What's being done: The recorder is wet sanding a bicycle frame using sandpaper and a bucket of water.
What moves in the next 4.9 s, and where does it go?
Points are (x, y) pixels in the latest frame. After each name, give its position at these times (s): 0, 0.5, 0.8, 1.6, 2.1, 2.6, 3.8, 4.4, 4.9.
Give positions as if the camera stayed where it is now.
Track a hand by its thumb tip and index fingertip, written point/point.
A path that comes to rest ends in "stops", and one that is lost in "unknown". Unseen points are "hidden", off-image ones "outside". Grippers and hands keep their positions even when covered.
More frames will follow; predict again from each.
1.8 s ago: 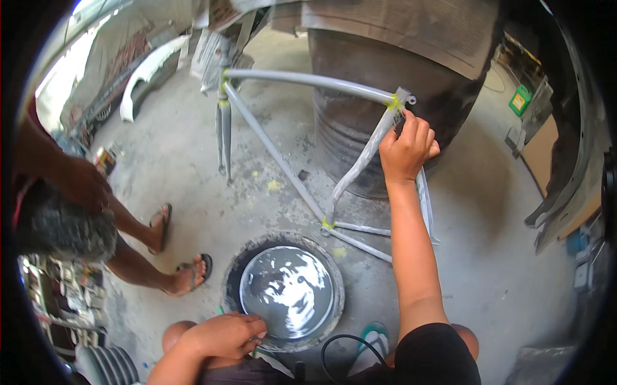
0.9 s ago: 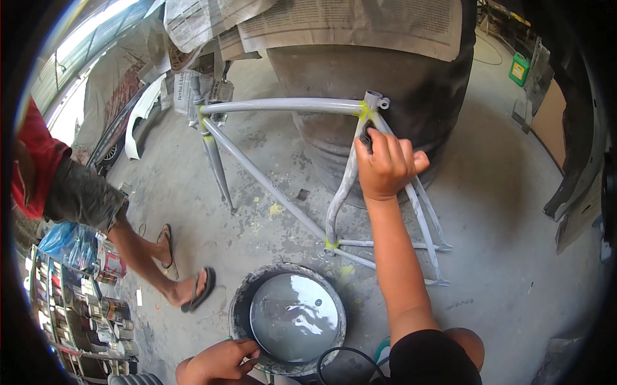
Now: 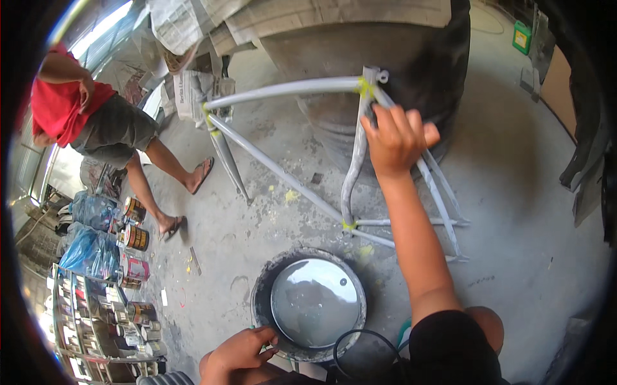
grey primed bicycle frame: (355, 162) (355, 162) (354, 125) (351, 152) (356, 156) (356, 156) (356, 165) (357, 167) (354, 160)
dark piece of sandpaper: (372, 116) (360, 145) (362, 117) (304, 82) (337, 89) (319, 88) (367, 116) (364, 106) (323, 99)
left hand: (277, 352)/(277, 343) (276, 325)/(276, 313) (288, 114)/(289, 89) (280, 114)/(287, 91) (286, 116)/(296, 86) (285, 117)/(297, 80) (284, 118)/(297, 80) (284, 116)/(296, 78) (285, 121)/(296, 84)
right hand: (371, 113)/(378, 110) (371, 128)/(369, 128) (378, 111)/(367, 108) (321, 83)/(312, 83) (340, 80)/(332, 80) (332, 91)/(324, 93) (371, 108)/(359, 107) (374, 106)/(361, 102) (333, 87)/(322, 93)

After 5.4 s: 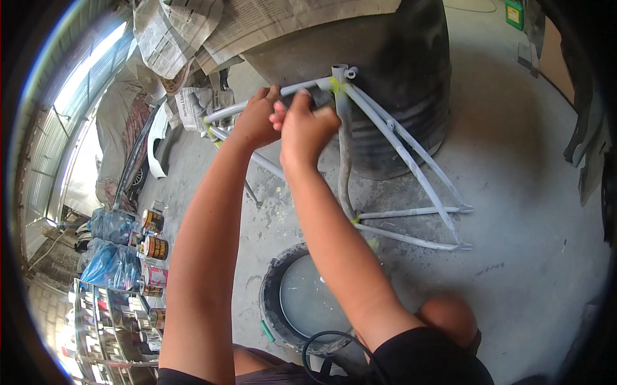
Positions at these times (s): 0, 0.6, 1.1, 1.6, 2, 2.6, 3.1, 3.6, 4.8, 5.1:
grey primed bicycle frame: (346, 156) (347, 171) (349, 159) (344, 154) (341, 159) (338, 188) (334, 192) (332, 188) (343, 182) (339, 179)
dark piece of sandpaper: (296, 100) (347, 116) (346, 100) (292, 113) (287, 79) (425, 153) (392, 155) (362, 150) (405, 119) (361, 142)
left hand: (271, 126)/(276, 87) (271, 125)/(278, 85) (272, 125)/(280, 87) (273, 113)/(278, 83) (282, 117)/(281, 97) (258, 162)/(257, 141) (257, 163)/(255, 142) (261, 163)/(255, 135) (275, 163)/(266, 128) (276, 163)/(266, 128)
right hand: (305, 91)/(297, 99) (344, 104)/(333, 104) (348, 96)/(335, 97) (290, 102)/(284, 112) (288, 78)/(293, 68) (427, 131)/(420, 136) (384, 144)/(381, 133) (350, 164)/(355, 147) (396, 117)/(401, 110) (354, 170)/(358, 141)

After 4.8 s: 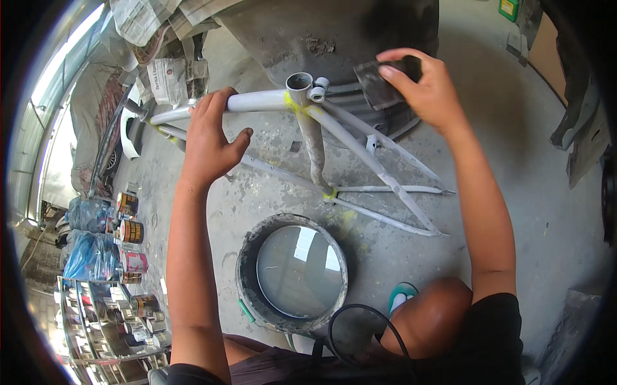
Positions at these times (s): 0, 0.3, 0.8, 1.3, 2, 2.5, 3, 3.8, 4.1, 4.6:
dark piece of sandpaper: (384, 83) (335, 104) (337, 102) (380, 137) (369, 107) (347, 102) (349, 107) (350, 100) (344, 104) (349, 100)
left hand: (241, 132)/(231, 94) (242, 131)/(231, 94) (244, 122)/(234, 87) (248, 117)/(238, 85) (242, 127)/(234, 91) (238, 132)/(228, 93) (238, 137)/(230, 97) stops
right hand: (374, 80)/(379, 74) (327, 134)/(331, 103) (334, 114)/(325, 82) (382, 130)/(366, 108) (356, 126)/(355, 98) (338, 134)/(333, 112) (347, 136)/(330, 111) (344, 110)/(341, 115) (341, 111)/(336, 116) (345, 107)/(336, 113)

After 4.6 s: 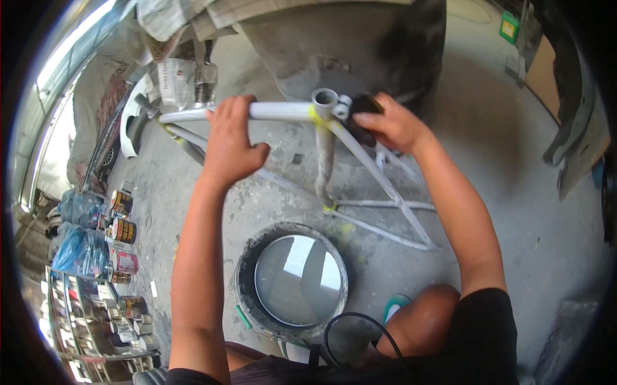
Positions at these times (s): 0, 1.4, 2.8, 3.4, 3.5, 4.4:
grey primed bicycle frame: (326, 164) (321, 151) (324, 153) (325, 162) (325, 161) (324, 154)
dark piece of sandpaper: (364, 114) (348, 104) (432, 184) hidden hidden (376, 89)
left hand: (256, 141)/(252, 102) (254, 117)/(252, 82) (256, 117)/(253, 83) (262, 109)/(250, 73) unknown
right hand: (360, 120)/(351, 125) (361, 122)/(348, 87) (435, 189)/(424, 169) (357, 135)/(350, 90) (362, 143)/(355, 98) (365, 99)/(358, 85)

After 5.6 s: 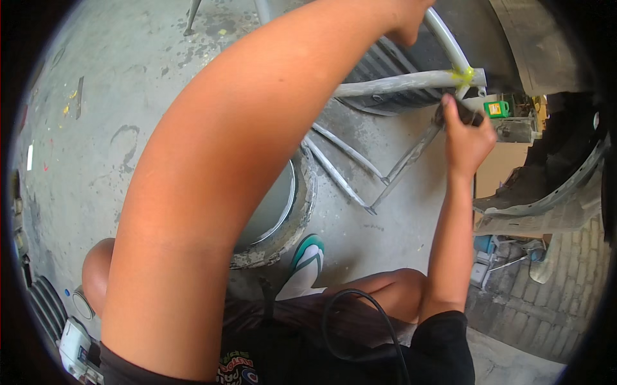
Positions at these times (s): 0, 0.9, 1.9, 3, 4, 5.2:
grey primed bicycle frame: (386, 87) (399, 84) (379, 80) (381, 81) (383, 85) (374, 80)
dark piece of sandpaper: (461, 114) (408, 182) (378, 114) (302, 98) (354, 110) (458, 144)
left hand: (404, 22)/outside (410, 31)/outside (373, 5)/outside (363, 12)/outside (372, 11)/outside (400, 20)/outside
right hand: (445, 97)/(463, 107) (398, 174)/(411, 182) (374, 99)/(377, 108) (292, 101)/(298, 90) (347, 102)/(353, 102) (460, 145)/(468, 134)

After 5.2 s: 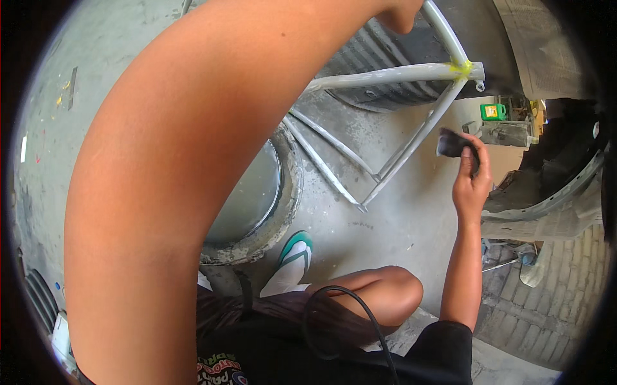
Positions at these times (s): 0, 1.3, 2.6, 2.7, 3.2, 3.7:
grey primed bicycle frame: (371, 78) (384, 87) (381, 86) (384, 86) (377, 88) (384, 90)
dark piece of sandpaper: (455, 146) hidden (456, 102) (458, 105) (473, 82) (471, 70)
left hand: (401, 17)/outside (403, 36)/(420, 9) (393, 25)/(416, 1) (396, 25)/(416, 1) (392, 24)/(416, 3) (398, 33)/(419, 11)
right hand: (457, 148)/(466, 137) (441, 84)/(441, 83) (470, 103)/(464, 82) (474, 107)/(469, 87) (472, 83)/(479, 78) (473, 86)/(471, 79)

